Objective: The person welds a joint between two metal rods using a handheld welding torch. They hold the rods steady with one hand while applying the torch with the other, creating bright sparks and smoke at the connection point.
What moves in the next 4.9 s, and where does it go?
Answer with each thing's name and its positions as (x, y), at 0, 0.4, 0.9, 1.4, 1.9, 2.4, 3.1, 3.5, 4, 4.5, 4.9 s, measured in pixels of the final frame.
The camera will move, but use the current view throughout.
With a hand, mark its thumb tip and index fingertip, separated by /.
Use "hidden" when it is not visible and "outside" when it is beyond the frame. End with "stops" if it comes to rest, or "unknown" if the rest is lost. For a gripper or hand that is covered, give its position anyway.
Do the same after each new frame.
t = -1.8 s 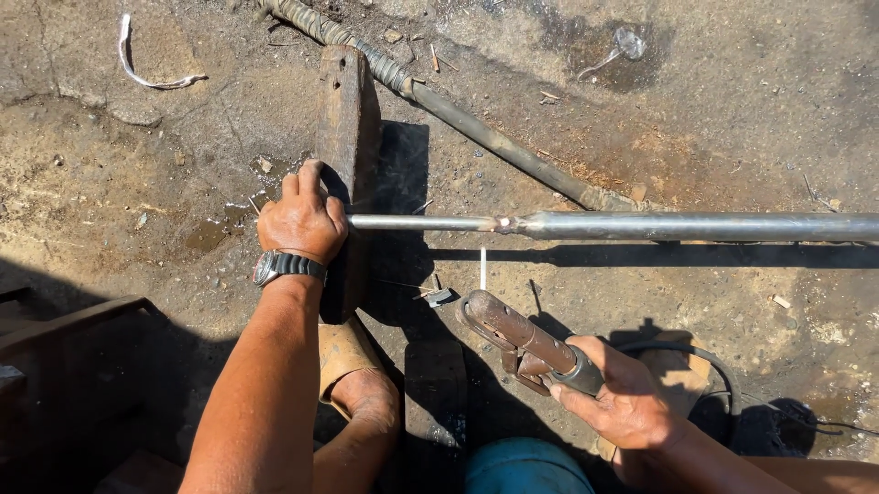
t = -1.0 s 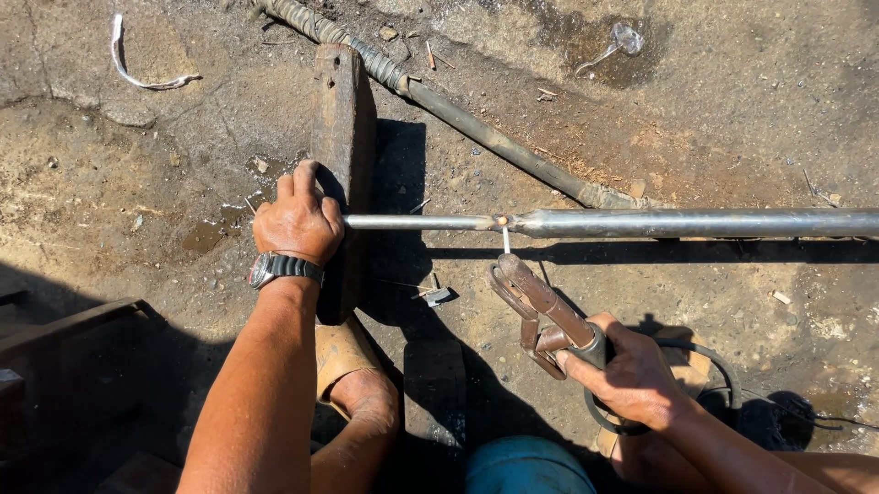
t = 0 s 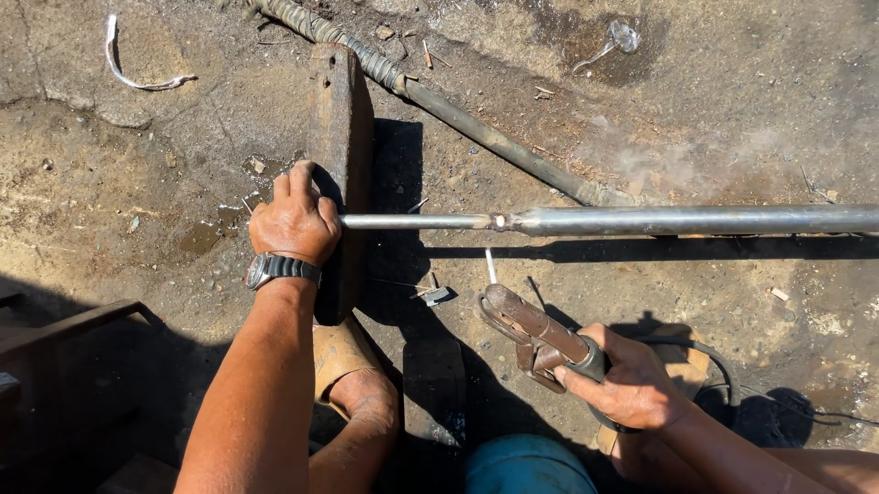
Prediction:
welding electrode holder with cable: (543, 338) (547, 322) (547, 318) (546, 317) (545, 329) (547, 313) (547, 310) (550, 310) (545, 324) (547, 316) (546, 314)
right hand: (565, 375)/(578, 356) (565, 363)/(572, 336) (565, 357)/(573, 337) (563, 358)/(576, 333) (565, 365)/(571, 341) (566, 354)/(581, 342) (566, 353)/(582, 339) (568, 354)/(585, 338) (567, 361)/(579, 339) (567, 354)/(577, 335) (567, 352)/(575, 335)

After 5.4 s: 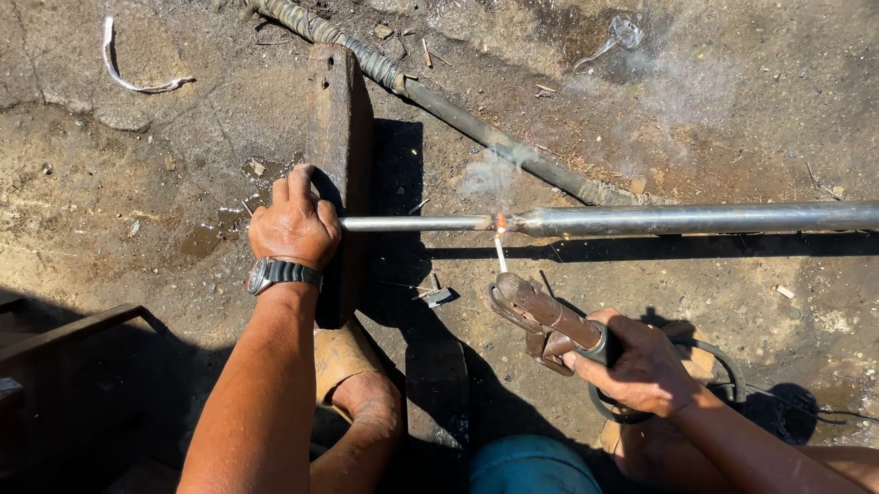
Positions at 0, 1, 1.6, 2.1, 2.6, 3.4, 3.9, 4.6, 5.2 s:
welding electrode holder with cable: (554, 322) (553, 306) (552, 303) (552, 305) (554, 317) (554, 309) (554, 308) stops
right hand: (571, 359)/(579, 332) (571, 347)/(589, 333) (570, 344)/(594, 334) (572, 347)/(579, 330) (573, 356)/(584, 335) (573, 349)/(588, 336) (576, 350)/(589, 338) (575, 348)/(601, 344) (572, 348)/(584, 325)

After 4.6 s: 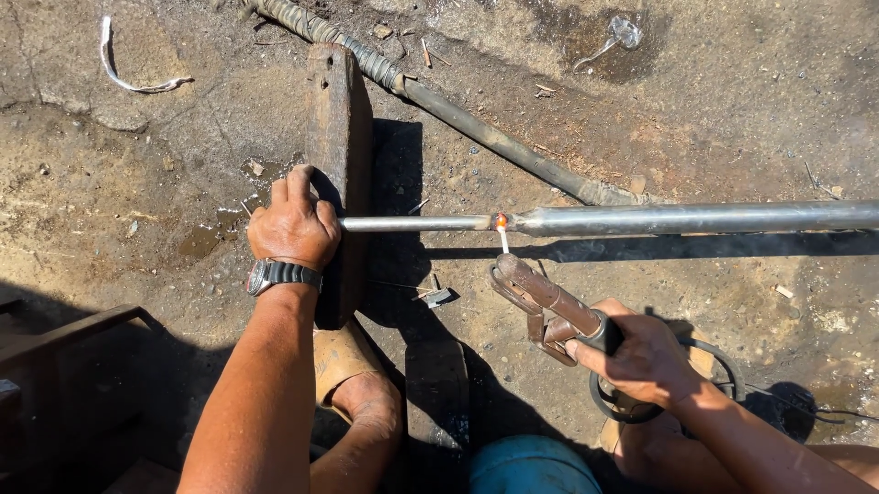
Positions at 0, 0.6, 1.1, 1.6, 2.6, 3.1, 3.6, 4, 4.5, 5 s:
right hand: (575, 349)/(601, 345) (572, 349)/(584, 326) (570, 340)/(588, 316) (576, 354)/(595, 339) (574, 350)/(585, 331) (582, 362)/(589, 332) (579, 345)/(588, 322) stops

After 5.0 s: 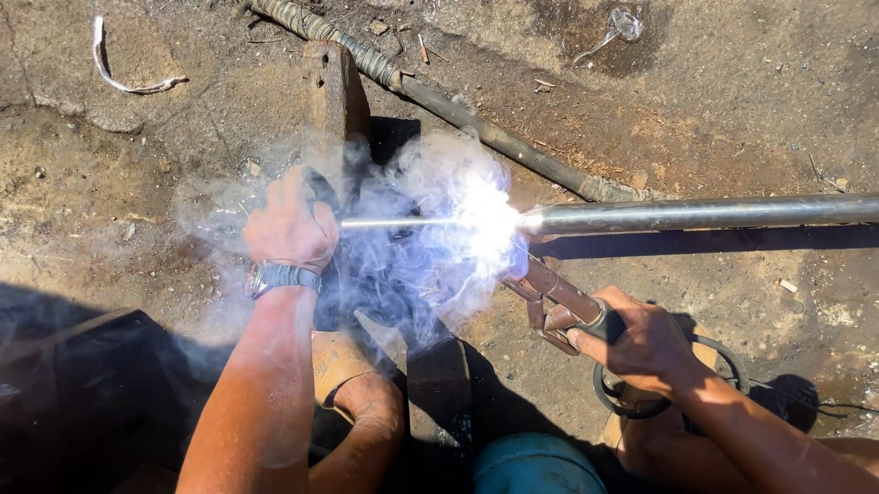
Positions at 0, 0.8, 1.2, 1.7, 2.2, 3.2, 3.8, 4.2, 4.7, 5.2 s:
welding electrode holder with cable: (556, 296) (556, 304) (554, 303) (553, 300) (556, 300) (554, 290) (554, 288) (554, 290) (586, 288) (580, 297)
right hand: (577, 339)/(587, 316) (576, 351)/(591, 334) (574, 355)/(589, 335) (571, 344)/(587, 329) (574, 344)/(585, 324) (578, 333)/(590, 309) (576, 330)/(587, 307) (576, 331)/(588, 310) (592, 335)/(597, 316) (583, 349)/(577, 342)

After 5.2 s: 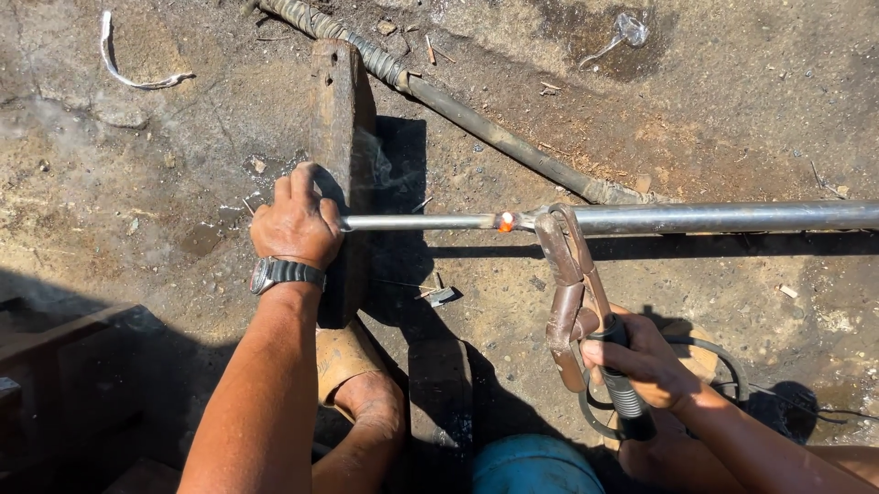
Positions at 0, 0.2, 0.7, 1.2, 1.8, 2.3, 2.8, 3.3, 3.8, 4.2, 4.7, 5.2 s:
welding electrode holder with cable: (582, 299) (577, 297) (571, 295) (573, 297) (560, 321) (553, 314) (552, 305) (554, 301) (555, 310) (575, 329) (573, 360) (543, 357)
left hand: (325, 203)/(311, 168) (324, 202)/(311, 166) (322, 200)/(311, 166) (323, 202)/(311, 166) (323, 206)/(316, 181) (322, 201)/(312, 169) (321, 203)/(311, 167) (323, 201)/(311, 166) (322, 201)/(312, 167) (322, 202)/(311, 168) (319, 201)/(308, 170) (312, 183)/(289, 154)
right hand: (585, 351)/(579, 344) (582, 345)/(570, 337) (576, 336)/(568, 333) (575, 339)/(572, 339) (570, 364)/(575, 340) (571, 355)/(584, 326) (570, 345)/(587, 319) (582, 364)/(589, 333) (574, 352)/(589, 325) (606, 370)/(606, 351) (611, 410)/(610, 364) outside/(822, 445)

